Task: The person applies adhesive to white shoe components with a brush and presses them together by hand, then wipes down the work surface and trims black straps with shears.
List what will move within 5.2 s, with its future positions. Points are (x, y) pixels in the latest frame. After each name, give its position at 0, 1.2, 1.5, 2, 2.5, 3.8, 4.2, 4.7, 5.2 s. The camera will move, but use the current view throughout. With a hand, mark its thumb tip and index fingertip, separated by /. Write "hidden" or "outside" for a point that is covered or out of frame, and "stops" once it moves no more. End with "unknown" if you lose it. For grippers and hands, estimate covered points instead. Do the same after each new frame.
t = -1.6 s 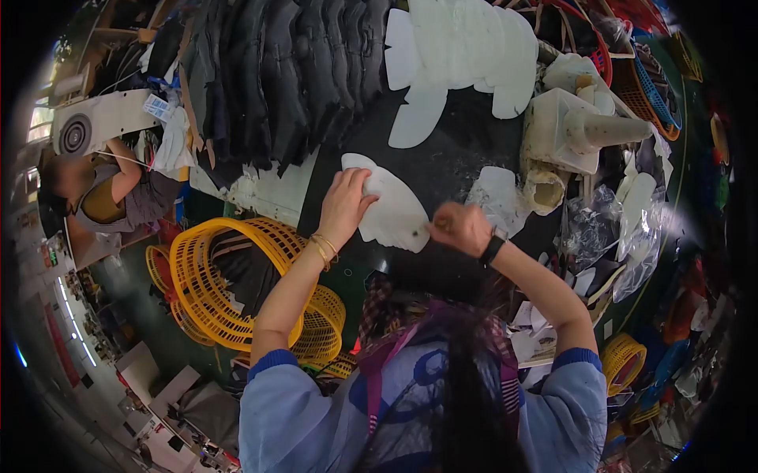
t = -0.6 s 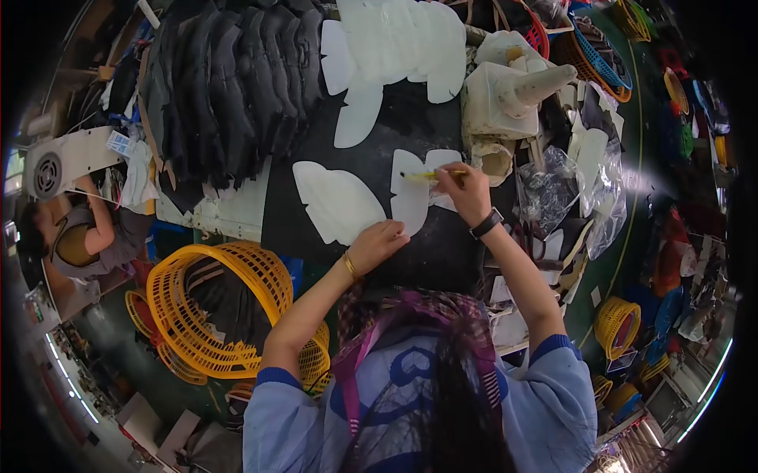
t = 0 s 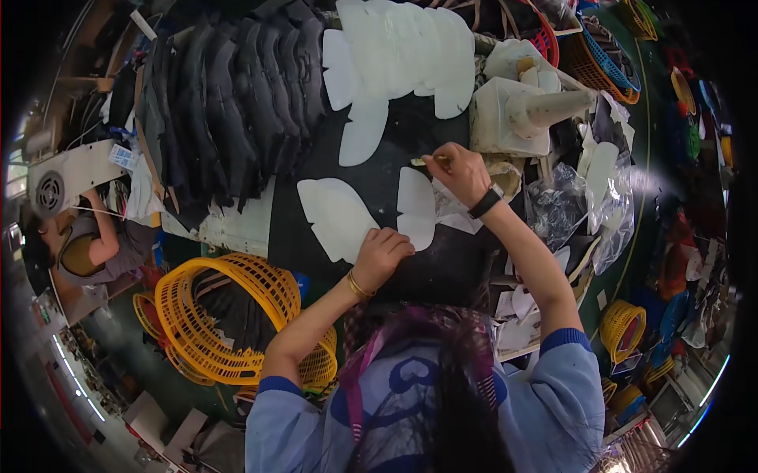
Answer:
yellow-handled glue brush: (431, 160) (383, 244) (344, 189) (488, 201) (444, 219) (346, 202) (522, 183) (415, 205) (508, 200)
white notched shoe piece: (343, 218) (343, 218) (351, 231) (426, 219) (424, 219) hidden hidden hidden hidden
white notched shoe piece: hidden hidden hidden (351, 239) (351, 239) (351, 239) (358, 244) (377, 234) (409, 218)
left hand: (406, 252)/(408, 248) (329, 206)/(325, 187) (319, 206)/(318, 180) (407, 275)/(418, 268) (406, 267)/(412, 260) (332, 240)/(323, 212) (338, 234)/(325, 212) (364, 192)/(365, 181) (399, 264)/(406, 259)
right hand: (424, 160)/(439, 157) (379, 247)/(392, 239) (343, 196)/(349, 183) (485, 193)/(491, 199) (442, 217)/(456, 214) (343, 200)/(354, 191) (514, 173)/(526, 178) (418, 199)/(428, 204) (506, 192)/(512, 198)

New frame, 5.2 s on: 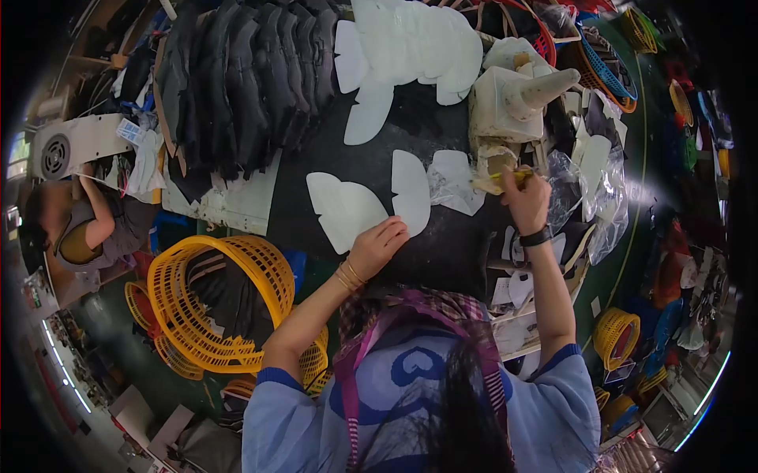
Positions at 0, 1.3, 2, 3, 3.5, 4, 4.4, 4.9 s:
yellow-handled glue brush: (505, 179) (468, 187) (408, 207) (516, 189) (522, 175) (449, 190) (437, 209) (485, 179)
white notched shoe piece: (410, 192) (390, 172) (398, 164) (410, 53) hidden hidden hidden hidden
white notched shoe piece: (359, 215) (359, 215) (359, 215) (359, 215) (415, 167) (421, 207) stops
left hand: (398, 239)/(406, 233) (390, 151)/(390, 143) (359, 156)/(363, 154) (412, 125)/(422, 127) (348, 180)/(350, 168) (403, 259)/(413, 249) (403, 252)/(406, 244) (390, 168)/(389, 167)
right hand: (503, 170)/(508, 177) (476, 182)/(477, 185) (411, 198)/(402, 186) (499, 174)/(503, 170) (527, 161)/(531, 153) (446, 183)/(451, 189) (435, 204)/(447, 201) (488, 168)/(494, 174)

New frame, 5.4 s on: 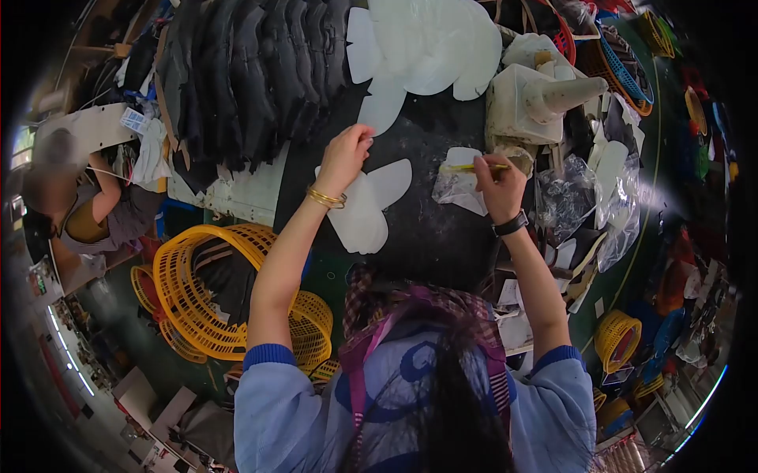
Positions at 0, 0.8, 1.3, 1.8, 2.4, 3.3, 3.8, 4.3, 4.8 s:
yellow-handled glue brush: (474, 168) (396, 200) (410, 197) (501, 210) (439, 220) (394, 240) (396, 230) (499, 185) (449, 152)
white notched shoe piece: (384, 187) (384, 187) (384, 187) (397, 184) (384, 40) (429, 53) (429, 53) hidden hidden
white notched shoe piece: (361, 221) (361, 221) (361, 221) (366, 208) (377, 204) (377, 204) (377, 201) (411, 177) (432, 198)
left hand: (369, 139)/(370, 135) (340, 213)/(330, 200) (355, 219)/(345, 209) (338, 190)/(343, 188) (324, 75)/(322, 64) (362, 166)/(357, 152) (369, 174)/(356, 147) (375, 203)/(383, 189) (413, 243)/(418, 236)
right hand: (471, 161)/(474, 162) (409, 196)/(408, 191) (423, 206)/(415, 196) (496, 196)/(498, 181) (427, 216)/(433, 195) (394, 249)/(402, 240) (396, 236)/(400, 224) (486, 185)/(507, 186) (448, 143)/(459, 152)

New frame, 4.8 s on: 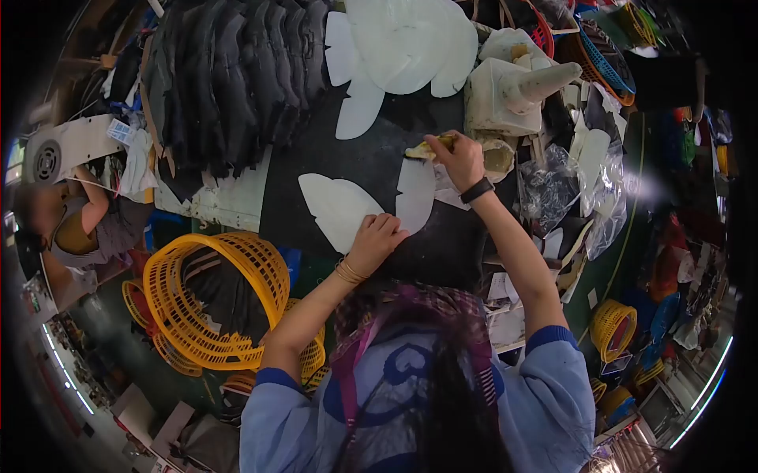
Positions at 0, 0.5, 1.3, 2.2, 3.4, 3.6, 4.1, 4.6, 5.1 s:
yellow-handled glue brush: (429, 148) (441, 142) (345, 191) (511, 163) (460, 181) (373, 199) (368, 205) (520, 157) (477, 172)
white notched shoe piece: (415, 195) (415, 191) (396, 51) (396, 51) hidden hidden hidden hidden hidden
white notched shoe piece: (354, 213) (354, 213) (354, 213) (398, 179) (408, 53) (402, 51) (402, 51) hidden hidden
left hand: (398, 240)/(402, 233) (400, 238)/(406, 233) (349, 103)/(356, 90) (363, 223)/(368, 217) (389, 46)/(391, 31) (422, 80)/(436, 69) (327, 211)/(315, 192) (309, 201)/(306, 196) (295, 181)/(291, 181)
right hand: (427, 138)/(439, 147) (435, 141)/(449, 140) (352, 203)/(353, 191) (502, 154)/(514, 159) (464, 175)/(467, 179) (377, 201)/(380, 191) (362, 205)/(374, 196) (518, 143)/(530, 152) (463, 189)/(482, 186)

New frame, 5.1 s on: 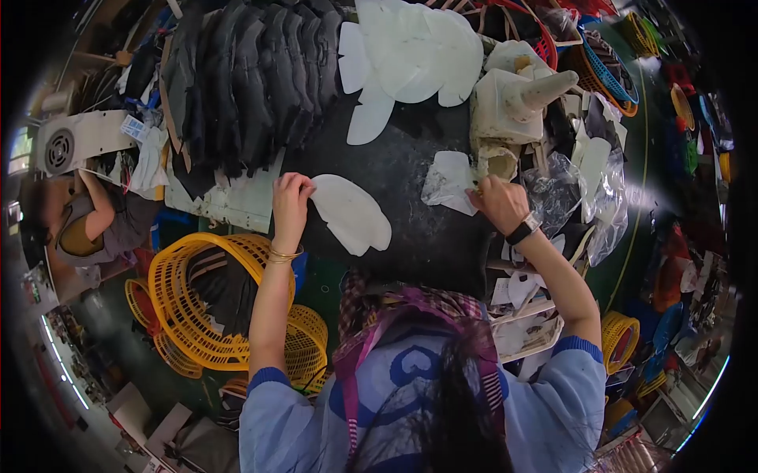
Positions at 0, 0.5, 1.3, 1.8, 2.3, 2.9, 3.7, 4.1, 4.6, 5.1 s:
yellow-handled glue brush: (482, 177) (479, 174) (427, 167) (472, 151) (432, 198) (380, 207) (494, 175) (429, 235) (479, 167) (361, 203)
white notched shoe piece: (353, 210) (414, 219) (417, 207) (419, 191) (403, 41) (396, 59) hidden hidden hidden hidden
white notched shoe piece: hidden (348, 206) (348, 206) (348, 206) (348, 206) (348, 206) (415, 192) (415, 191) (376, 106) (404, 52)
left hand: (307, 183)/(303, 183) (392, 248)/(398, 241) (400, 246)/(402, 239) (404, 229)/(406, 221) (391, 87)/(406, 77) (321, 197)/(311, 178) (407, 242)/(414, 234) (403, 235)/(402, 226) (329, 120)/(324, 117) (414, 92)/(420, 81)
right hand: (468, 194)/(486, 191) (480, 166)/(486, 172) (420, 173)/(433, 170) (468, 149)/(483, 151) (434, 193)/(437, 194) (376, 207)/(388, 198) (485, 167)/(494, 173) (425, 238)/(436, 230) (484, 162)/(491, 164) (368, 209)/(368, 197)

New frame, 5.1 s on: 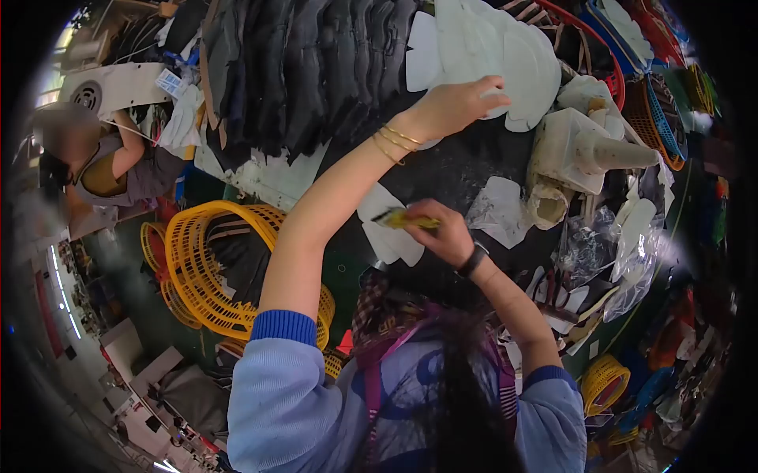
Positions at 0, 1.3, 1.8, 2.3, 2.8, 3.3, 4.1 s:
yellow-handled glue brush: (405, 219) (522, 221) (555, 228) (565, 236) (562, 235) (554, 226) (488, 182)
white notched shoe piece: (391, 227) (391, 227) (391, 227) (397, 228) (386, 206) (447, 205) (456, 215)
left hand: (487, 115)/(497, 104) (371, 217)/(358, 192) (373, 217)/(361, 188) (354, 198)/(350, 193) (350, 200)/(333, 166) (417, 265)/(424, 263) (434, 259)/(438, 251)
right hand: (411, 226)/(413, 214) (512, 222)/(529, 225) (545, 224)/(561, 228) (554, 229)/(564, 233) (548, 229)/(556, 233) (561, 217)/(563, 224) (483, 179)/(496, 190)

